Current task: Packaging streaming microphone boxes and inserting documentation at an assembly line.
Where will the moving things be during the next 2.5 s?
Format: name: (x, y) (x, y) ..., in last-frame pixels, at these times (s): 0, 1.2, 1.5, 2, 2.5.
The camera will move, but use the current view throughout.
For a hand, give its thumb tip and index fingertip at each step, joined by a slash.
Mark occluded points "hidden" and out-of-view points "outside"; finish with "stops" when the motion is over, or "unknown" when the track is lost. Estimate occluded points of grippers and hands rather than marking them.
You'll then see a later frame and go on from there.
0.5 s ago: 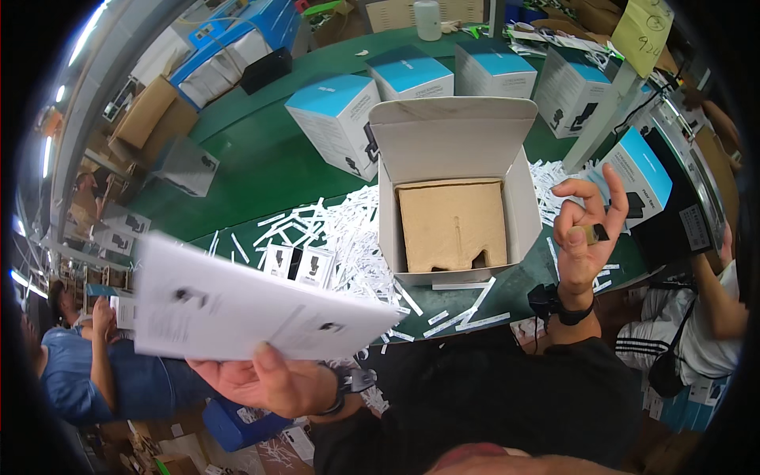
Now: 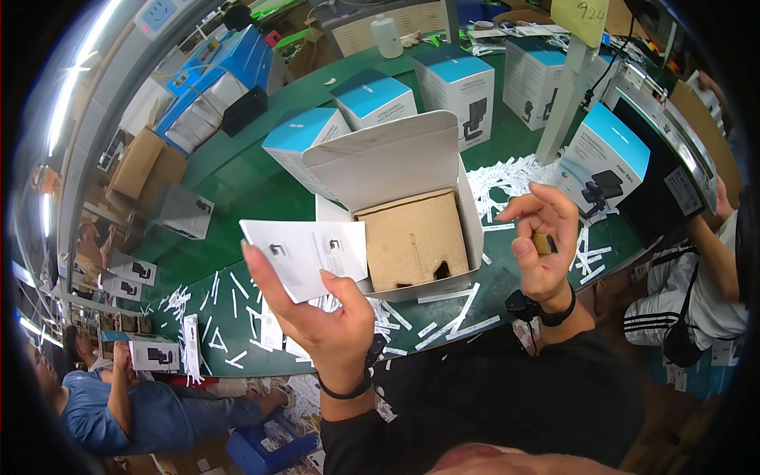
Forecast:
small brass-colored tool: (544, 243) hidden hidden (482, 216) hidden
left hand: (325, 277)/(245, 250) (433, 288)/(421, 239) (430, 283)/(417, 240) (434, 287)/(418, 244) (446, 284)/(445, 264)
right hand: (509, 245)/(534, 182) (481, 270)/(457, 234) (475, 189)/(485, 189) (455, 227)/(476, 214) (376, 228)/(388, 216)

